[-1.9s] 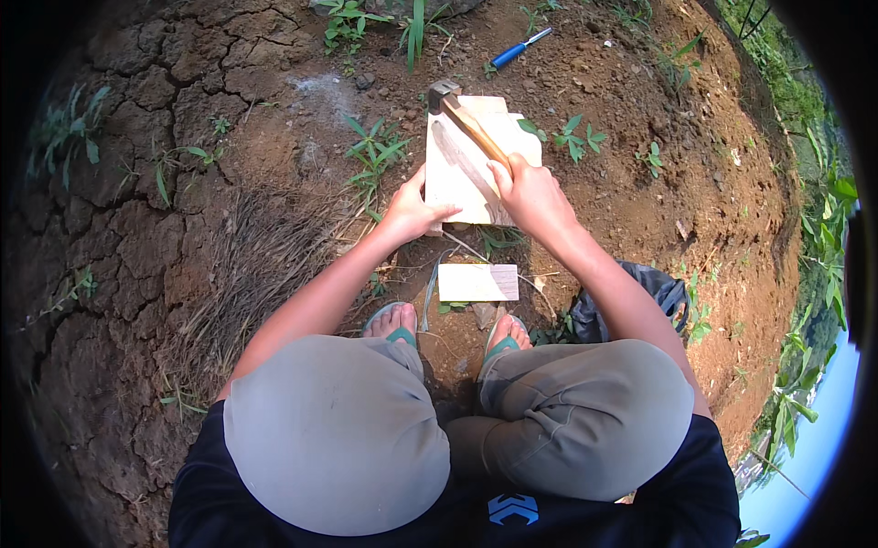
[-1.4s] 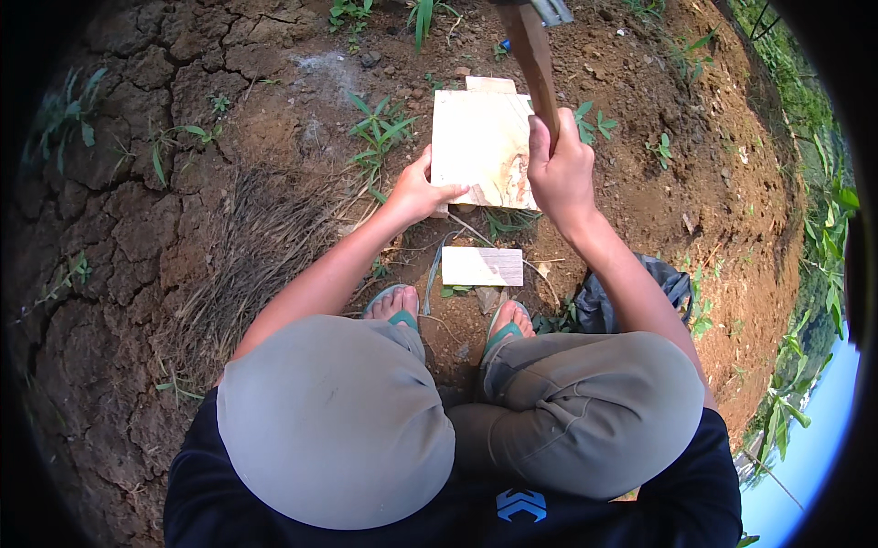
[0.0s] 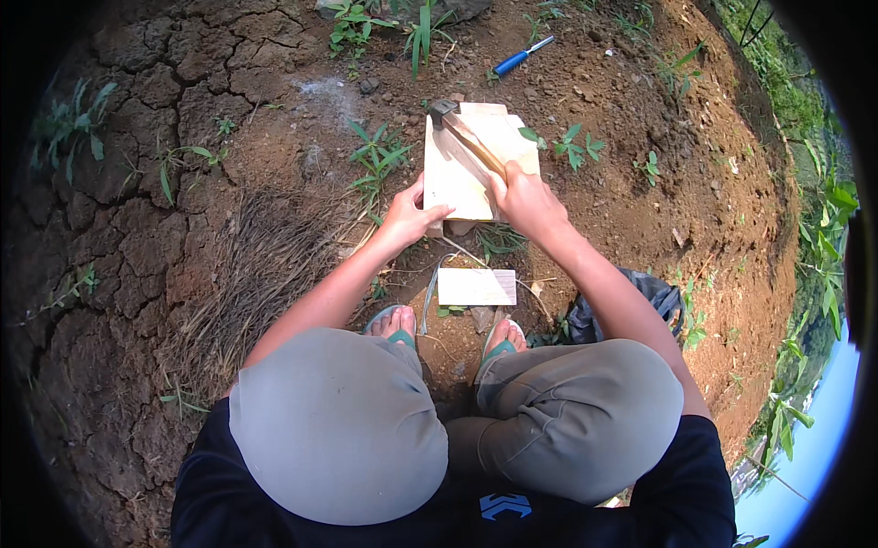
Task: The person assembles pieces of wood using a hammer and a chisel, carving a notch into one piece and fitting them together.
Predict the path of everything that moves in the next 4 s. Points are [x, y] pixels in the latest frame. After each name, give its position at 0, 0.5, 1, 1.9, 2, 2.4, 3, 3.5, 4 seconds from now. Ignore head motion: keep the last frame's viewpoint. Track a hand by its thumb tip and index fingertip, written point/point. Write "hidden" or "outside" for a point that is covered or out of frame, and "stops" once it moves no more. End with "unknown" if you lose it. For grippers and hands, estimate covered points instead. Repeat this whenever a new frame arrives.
claw hammer with wooden handle: [471, 142] [468, 94] [453, 136] [455, 97] [455, 138] [453, 129] [453, 131] [494, 97] [528, 157]
left hand: [450, 212]/[438, 174] [447, 208]/[431, 169] [448, 212]/[423, 170] [449, 210]/[430, 170] [445, 211]/[425, 171] [446, 208]/[426, 170] [442, 203]/[422, 165] stops
right hand: [489, 166]/[506, 163] [480, 153]/[495, 158] [471, 161]/[490, 162] [474, 151]/[492, 157] [473, 160]/[491, 166] [472, 147]/[492, 152] [475, 150]/[493, 155] [506, 136]/[521, 149] [508, 202]/[520, 192]

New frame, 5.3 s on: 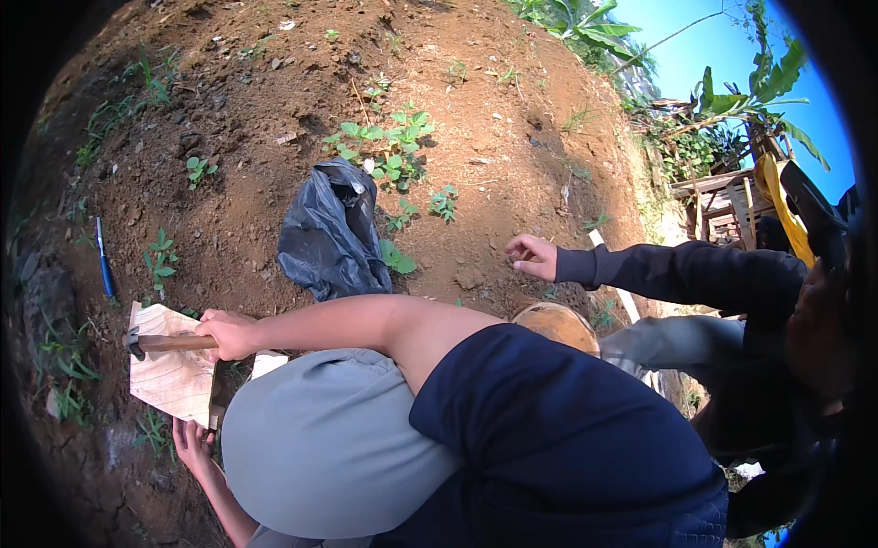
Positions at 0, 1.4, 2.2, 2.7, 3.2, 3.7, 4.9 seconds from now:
claw hammer with wooden handle: [176, 342] [175, 285] [152, 287] [176, 292] [172, 291] [173, 281] [182, 269]
house-shaped wooden panel with nailed side board: [173, 364] [180, 363] [152, 369] [173, 359] [172, 360] [173, 355] [166, 349]
left hand: [188, 420]/[177, 410] [172, 404]/[159, 405] [159, 410]/[158, 401] [183, 419]/[175, 411] [191, 422]/[190, 408] [192, 423]/[187, 406] [184, 432]/[185, 418]
right hand: [215, 364]/[207, 345] [195, 317]/[207, 296] [168, 342]/[169, 318] [200, 334]/[206, 319] [201, 328]/[209, 314] [205, 317]/[212, 302] [192, 309]/[197, 292]

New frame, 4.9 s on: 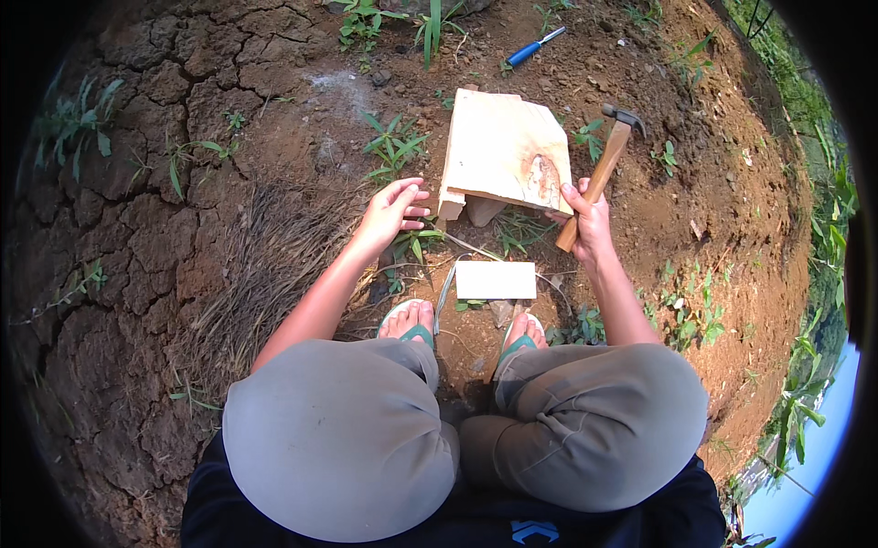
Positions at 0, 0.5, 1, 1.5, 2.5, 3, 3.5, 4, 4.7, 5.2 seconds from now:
claw hammer with wooden handle: [602, 170] [581, 178] [540, 192] [631, 197] [628, 240] [649, 244] [649, 151] [549, 165] [515, 156] [557, 162]
house-shaped wooden panel with nailed side board: [505, 152] [464, 160] [456, 145] [506, 137] [516, 141] [525, 146] [467, 132] [457, 134] [434, 145] [399, 130]
left hand: [415, 185]/[421, 179] [373, 156]/[414, 170] [407, 134]/[414, 151] [489, 126]/[484, 132] [488, 126]/[484, 132] [499, 126]/[494, 130] [411, 107]/[432, 119] [394, 102]/[414, 118] [375, 115]/[389, 131] [353, 102]/[362, 126]
right hand: [565, 186]/[581, 188] [527, 206]/[546, 204] [538, 232]/[548, 228] [645, 260]/[651, 232] [639, 280]/[651, 258] [639, 287]/[650, 262] [649, 209]/[650, 199] [534, 223]/[554, 201] [459, 226]/[517, 180] [517, 210]/[551, 185]

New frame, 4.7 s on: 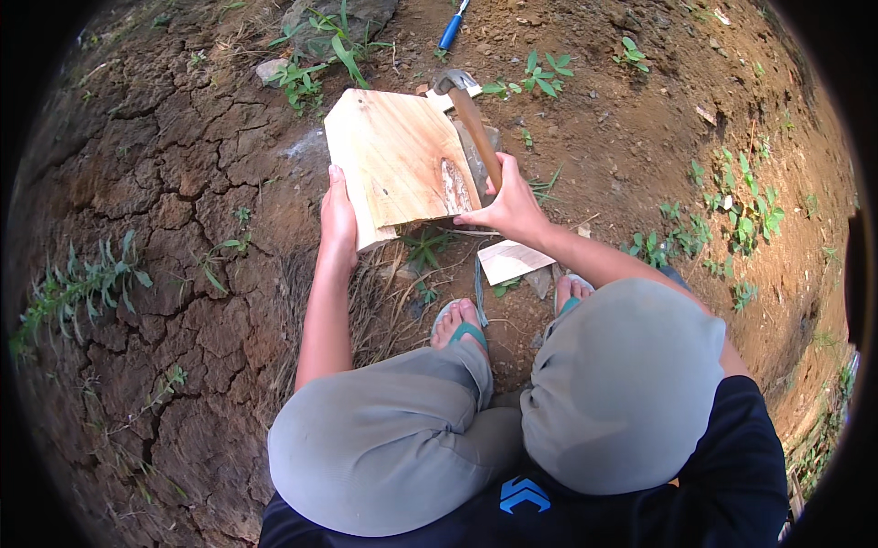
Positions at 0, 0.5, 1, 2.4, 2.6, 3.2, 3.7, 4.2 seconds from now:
claw hammer with wooden handle: [476, 133] [514, 118] [506, 115] [517, 117] [476, 155] [496, 162] [500, 154] [488, 155]
house-shaped wooden panel with nailed side board: [398, 162] [359, 166] [385, 157] [402, 141] [397, 147] stops
left hand: [332, 165]/[360, 167] [305, 167]/[330, 178] [349, 154]/[364, 168] [365, 147]/[379, 151] [362, 151]/[376, 151] stops
right hand: [455, 222]/[493, 152] [498, 183]/[523, 142] [510, 164]/[518, 144] [543, 200]/[549, 182] [530, 193]/[536, 171] [539, 208]/[548, 189] [539, 198]/[551, 181] [523, 208]/[535, 189]

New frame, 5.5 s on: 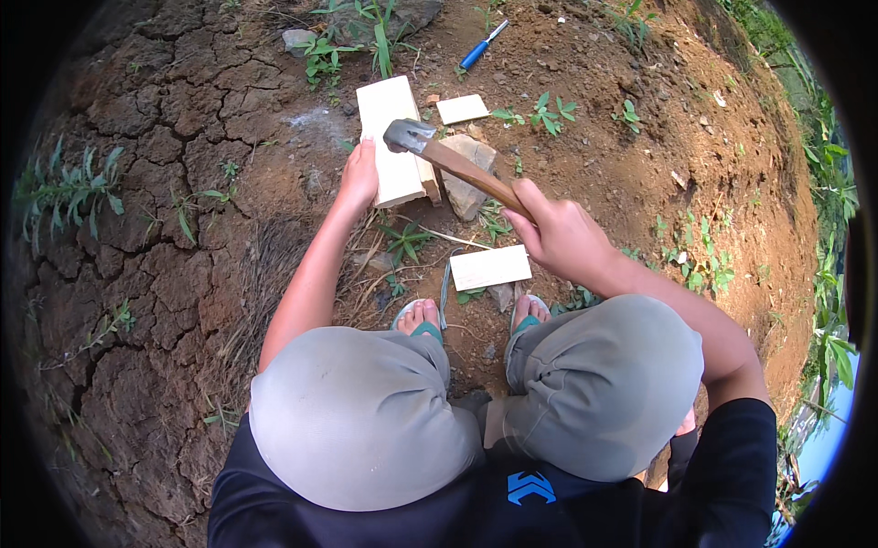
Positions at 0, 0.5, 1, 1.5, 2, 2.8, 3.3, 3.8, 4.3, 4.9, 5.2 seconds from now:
claw hammer with wooden handle: [468, 171] [498, 131] [501, 135] [525, 137] [535, 142] [535, 146] [495, 119] [566, 148] [588, 226] [556, 223] [556, 223]
house-shaped wooden panel with nailed side board: [395, 142] [388, 156] [389, 189] [451, 193] [448, 189] [450, 193] [439, 165] [453, 173] [450, 172] [455, 170] [449, 174]
left hand: [366, 133]/[379, 144] [337, 150]/[359, 161] [319, 199]/[352, 191] [388, 188]/[408, 190] [375, 185]/[407, 185] [402, 197]/[392, 177] [395, 177]/[386, 159] [404, 184]/[396, 161] [429, 227]/[393, 171] [423, 215]/[399, 163] [409, 215]/[392, 166]
right hand: [513, 217]/[522, 201] [487, 179]/[494, 173] [470, 177]/[481, 152] [494, 179]/[510, 154] [500, 180]/[517, 160] [492, 183]/[511, 164] [470, 157]/[480, 133] [543, 181]/[549, 175] [554, 259]/[564, 256] [495, 297]/[488, 264] [494, 296]/[485, 262]

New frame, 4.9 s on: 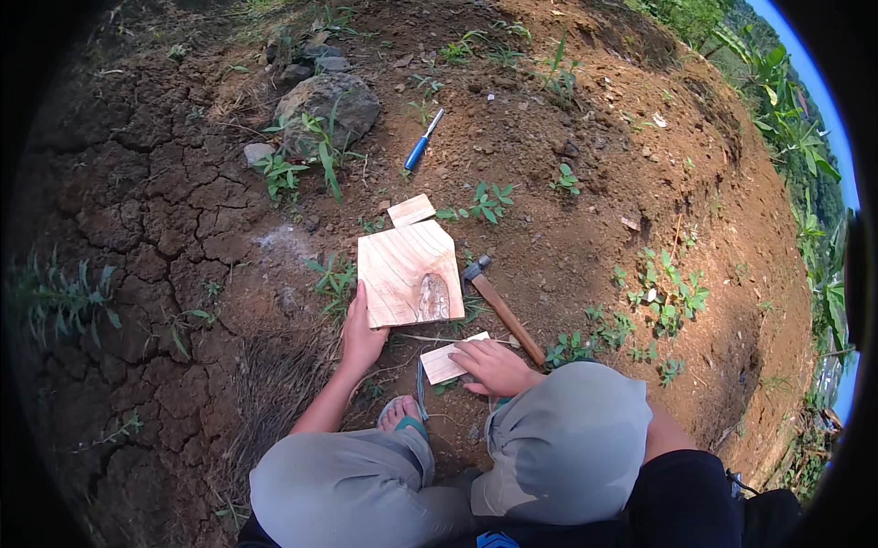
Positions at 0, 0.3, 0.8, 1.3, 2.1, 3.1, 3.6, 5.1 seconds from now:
house-shaped wooden panel with nailed side board: [409, 275] [405, 280] [397, 276] [390, 264] [385, 267] [389, 270] [355, 302] [307, 294]
small rectangular wooden board: [456, 358] [458, 360] [461, 356] [461, 266] [432, 272] [426, 302] [390, 286] [367, 293]
left hand: [388, 323]/[357, 279] [376, 324]/[352, 282] [365, 319]/[347, 273] [361, 319]/[342, 270] [368, 324]/[341, 281] [390, 335]/[361, 290] [371, 340]/[348, 308] [363, 326]/[358, 311]
right hand: [469, 383]/[455, 356] [468, 382]/[453, 354] [463, 377]/[459, 338] [456, 240]/[442, 257] [426, 259]/[441, 251] [405, 294]/[416, 265] [383, 288]/[394, 278] [393, 314]/[393, 282]

